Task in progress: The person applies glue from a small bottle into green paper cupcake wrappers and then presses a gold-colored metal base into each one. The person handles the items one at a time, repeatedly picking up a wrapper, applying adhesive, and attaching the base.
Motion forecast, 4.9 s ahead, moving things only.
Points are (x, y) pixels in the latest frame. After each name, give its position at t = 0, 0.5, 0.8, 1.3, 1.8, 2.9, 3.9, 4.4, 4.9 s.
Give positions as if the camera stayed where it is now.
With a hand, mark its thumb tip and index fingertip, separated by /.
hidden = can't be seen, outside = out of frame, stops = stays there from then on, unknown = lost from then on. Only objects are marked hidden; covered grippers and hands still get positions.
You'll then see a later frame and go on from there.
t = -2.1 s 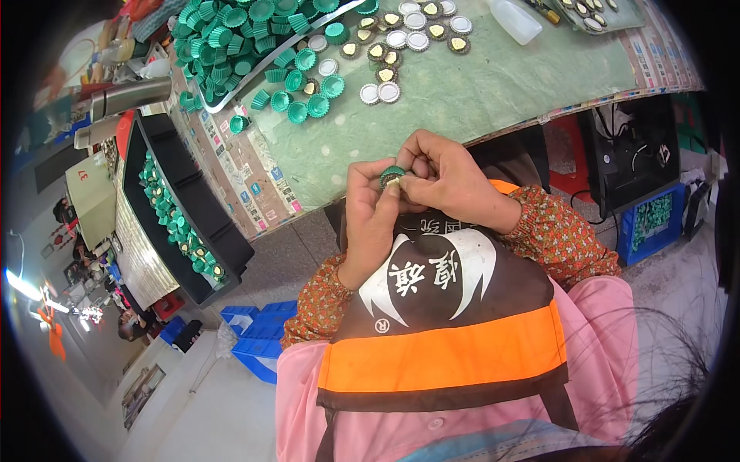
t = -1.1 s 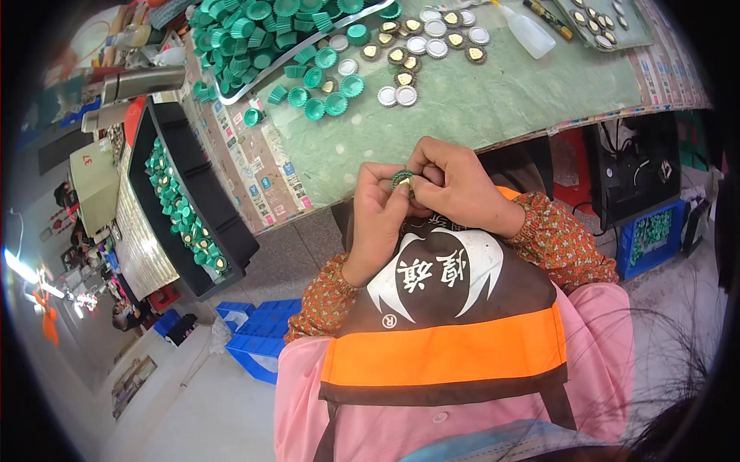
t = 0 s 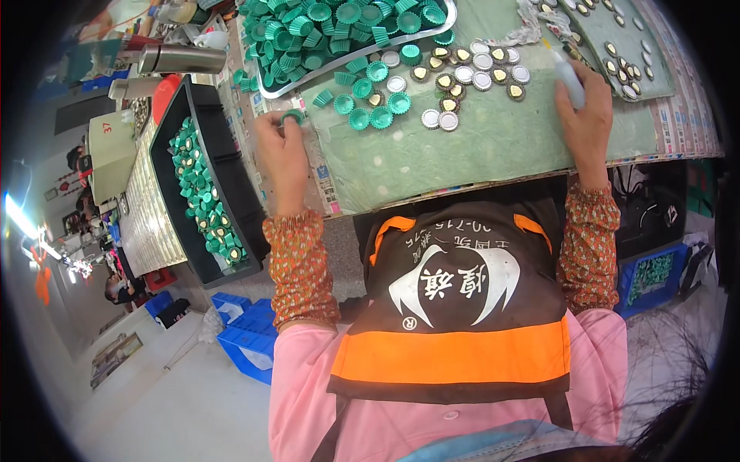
small glue bottle: (569, 81) (470, 152) (477, 154) (492, 187) (485, 213) (555, 118) (570, 74) stops
green cupcake wrapper: (293, 118) (444, 171) (456, 180) (431, 174) (433, 177) (422, 166) (432, 158) (441, 168) (441, 175)
round gold-centered base: (511, 55) (511, 55) (511, 55) (511, 55) (511, 55) (511, 55) (511, 55) (522, 74) (516, 136)
left hand: (292, 117)/(289, 111) (440, 174)/(442, 153) (440, 184)/(451, 161) (413, 181)/(427, 155) (425, 190)/(430, 154) (420, 182)/(408, 148) (416, 172)/(420, 138) (427, 180)/(431, 149) (424, 182)/(436, 156)
right hand: (565, 80)/(573, 59) (451, 178)/(462, 132) (459, 176)/(466, 141) (481, 201)/(488, 162) (467, 222)/(477, 198) (546, 125)/(553, 104) (534, 87)/(522, 65) (529, 78)/(525, 67) (533, 143)/(526, 134)

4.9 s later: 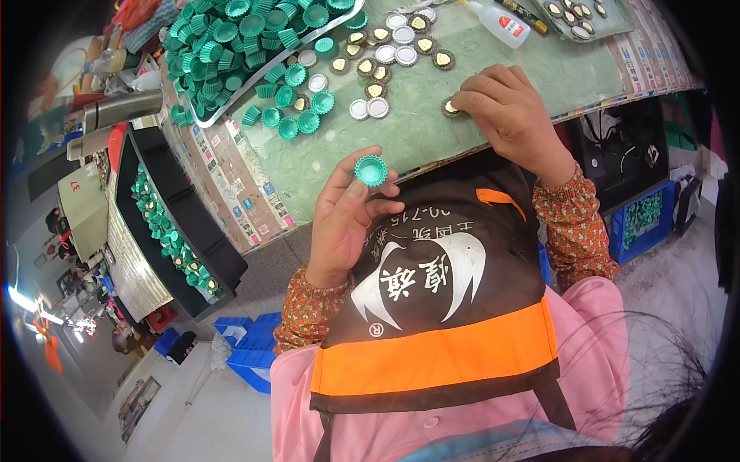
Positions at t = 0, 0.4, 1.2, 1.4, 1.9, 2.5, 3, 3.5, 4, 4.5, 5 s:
small glue bottle: (503, 23) (503, 23) (503, 23) (503, 23) (503, 23) (503, 23) (503, 23) (503, 23) (492, 20) (407, 137) (407, 148)
green cupcake wrapper: (371, 171) (379, 170) (377, 175) (379, 177) (381, 181) (386, 178) (384, 180) hidden hidden hidden hidden
round gold-centered base: (451, 107) (449, 108) (387, 177) (385, 179) (387, 183) (387, 184) (385, 184) hidden hidden hidden hidden
green cupcake wrapper: (288, 128) (288, 128) (288, 128) (288, 128) (288, 128) (288, 128) (288, 128) (288, 128) (292, 134) (369, 160) (379, 168)
left hand: (359, 181)/(372, 149) (367, 179)/(376, 144) (369, 186)/(376, 152) (376, 190)/(379, 156) (382, 193)/(385, 160) (382, 183)/(384, 165) (386, 185)/(382, 170) (166, 234)/(166, 206) (295, 131)/(286, 120) (369, 160)/(375, 141) (368, 174)/(383, 146)
right hand: (476, 110)/(464, 102) (471, 117)/(461, 95) (406, 192)/(392, 160) (404, 194)/(391, 162) (407, 199)/(396, 173) (406, 190)/(408, 172) (398, 185)/(403, 179) (524, 41)/(532, 16) (496, 28)/(499, 0) (390, 161)/(390, 132) (400, 163)/(403, 126)

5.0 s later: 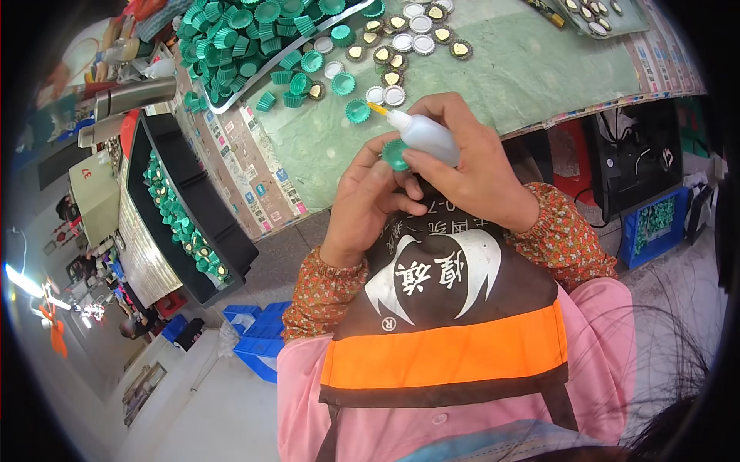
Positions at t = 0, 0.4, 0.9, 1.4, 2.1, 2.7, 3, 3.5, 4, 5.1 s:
small glue bottle: (425, 136) (454, 181) (449, 190) (469, 164) (511, 99) (470, 148) (505, 99) (539, 30) hidden (516, 16)
green cupcake wrapper: (397, 155) (379, 152) (389, 158) (385, 157) (367, 157) (365, 160) (363, 159) (350, 145) (359, 142) (397, 157)
round gold-centered base: (436, 13) (436, 13) (436, 13) (436, 13) (436, 13) (436, 13) (436, 13) (436, 13) (436, 13) (481, 92)
left hand: (385, 162)/(401, 135) (361, 160)/(383, 126) (375, 165)/(390, 132) (364, 160)/(393, 150) (370, 170)/(353, 144) (377, 176)/(351, 153) (373, 172)/(347, 156) (354, 162)/(336, 129) (358, 159)/(349, 128) (380, 166)/(392, 135)
right hand: (418, 151)/(422, 114) (442, 194)/(442, 155) (432, 200)/(443, 178) (453, 173)/(459, 149) (496, 103)/(501, 79) (454, 160)/(455, 126) (491, 107)/(495, 80) (525, 33)/(531, 18) (491, 12)/outside (492, 102)/(493, 81)

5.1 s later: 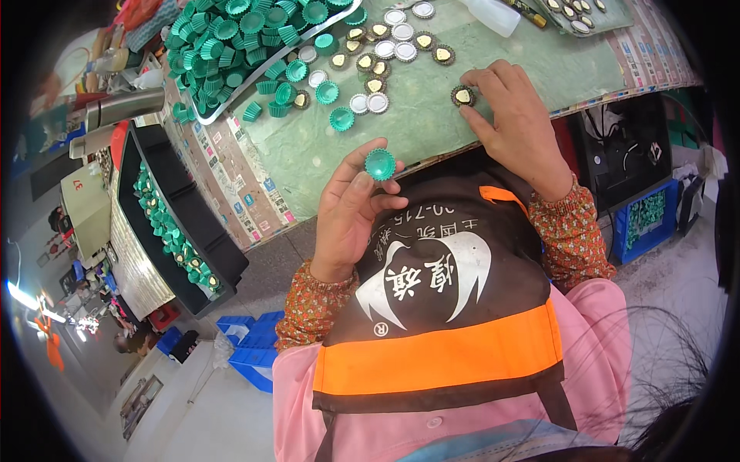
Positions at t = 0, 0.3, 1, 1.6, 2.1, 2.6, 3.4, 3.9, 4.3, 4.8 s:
small glue bottle: (493, 13) (493, 13) (493, 13) (493, 13) (493, 13) (493, 13) (493, 13) (483, 10) (446, 91) (421, 142)
green cupcake wrapper: (380, 164) (380, 165) (385, 172) (386, 174) (391, 174) (386, 179) (164, 225) hidden hidden hidden
round gold-centered base: (462, 96) (440, 122) (394, 173) (393, 176) (391, 180) (388, 183) hidden hidden hidden hidden
green cupcake wrapper: (327, 92) (327, 92) (327, 92) (327, 92) (327, 92) (327, 92) (327, 92) (327, 92) (337, 123) (405, 178)
left hand: (364, 173)/(376, 142) (361, 172)/(377, 144) (374, 176)/(391, 149) (384, 182)/(392, 152) (391, 182)/(388, 163) (387, 181)/(385, 169) (167, 223)/(169, 197) (333, 96)/(325, 83) (330, 120)/(319, 115) (384, 172)/(391, 156)
right hand: (474, 105)/(474, 85) (453, 137)/(451, 110) (409, 187)/(403, 163) (409, 191)/(407, 174) (408, 185)/(409, 171) (405, 169)/(408, 179) (516, 38)/(522, 20) (491, 22)/outside (439, 111)/(439, 90) (410, 167)/(413, 134)

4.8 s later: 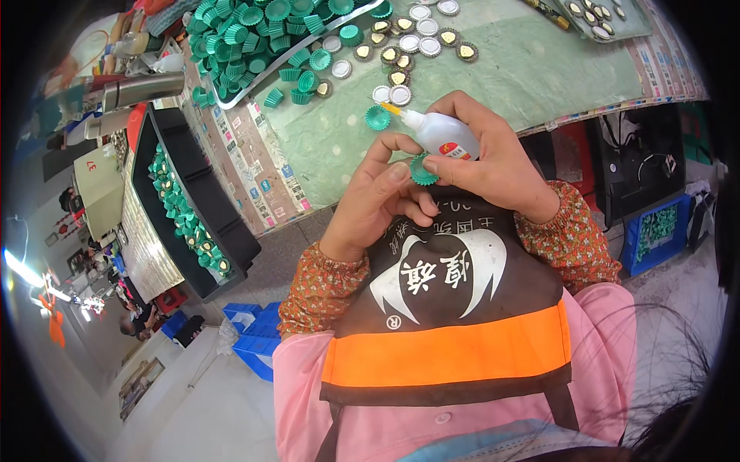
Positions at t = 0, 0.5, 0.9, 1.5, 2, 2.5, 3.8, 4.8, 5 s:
small glue bottle: (443, 135) (468, 178) (463, 195) (468, 188) (517, 92) (525, 34) (522, 21) stops
green cupcake wrapper: (424, 170) (395, 155) (398, 158) (402, 161) (381, 156) (365, 148) (369, 151) (395, 163) (398, 167)
round gold-centered base: (466, 52) (466, 52) (466, 52) (466, 52) (466, 52) (466, 52) (468, 85) (409, 162) (407, 167)
left hand: (404, 164)/(411, 148) (375, 160)/(403, 133) (377, 164)/(404, 137) (379, 163)/(409, 147) (377, 167)/(375, 141) (372, 166)/(351, 131) (353, 158)/(368, 131) (377, 163)/(404, 141) (382, 165)/(409, 144)
right hand: (430, 160)/(434, 127) (456, 194)/(458, 152) (450, 205)/(454, 177) (453, 198)/(458, 171) (505, 99)/(509, 76) (512, 40)/(518, 21) (479, 91)/(496, 86) (422, 181)/(413, 146) (423, 182)/(413, 152)

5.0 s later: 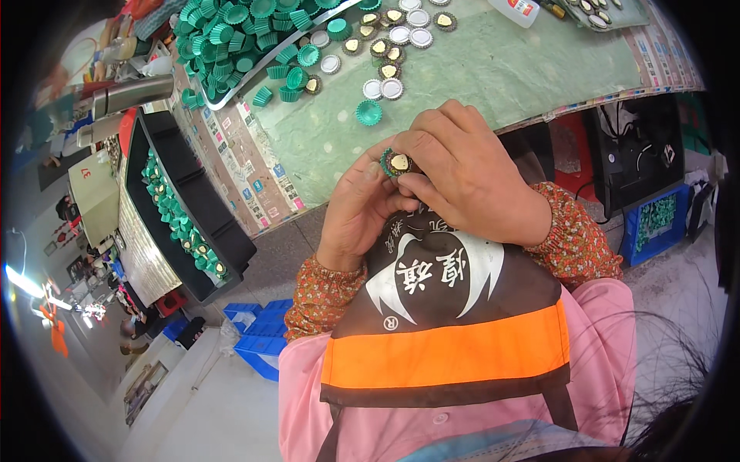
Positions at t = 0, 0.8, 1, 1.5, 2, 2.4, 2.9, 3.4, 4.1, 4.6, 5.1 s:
small glue bottle: (515, 8) (515, 8) (515, 8) (515, 8) (515, 8) (515, 8) outside (504, 37) (427, 111) (421, 137) (466, 183)
green cupcake wrapper: (391, 163) (398, 166) (394, 168) (401, 166) (400, 167) (175, 201) hidden hidden hidden hidden hidden
green cupcake wrapper: (296, 79) (296, 79) (296, 79) (296, 79) (296, 79) (296, 79) (296, 79) (296, 87) (405, 147) (409, 165) (382, 151)
left hand: (374, 161)/(402, 139) (389, 168)/(405, 143) (399, 171)/(406, 149) (402, 171)/(399, 159) (398, 170)/(394, 162) (171, 213)/(174, 182) (291, 90)/(286, 79) (303, 84)/(288, 73) (396, 143)/(394, 123) (395, 165)/(404, 140) (367, 164)/(384, 125)
right hand: (417, 178)/(406, 147) (414, 187)/(412, 161) (412, 186)/(409, 159) (415, 178)/(426, 168) (413, 175)/(423, 166) (505, 50)/(510, 27) (515, 17)/outside (497, 52)/(490, 38) (416, 139)/(416, 104) (417, 155)/(417, 117) (451, 195)/(450, 158)

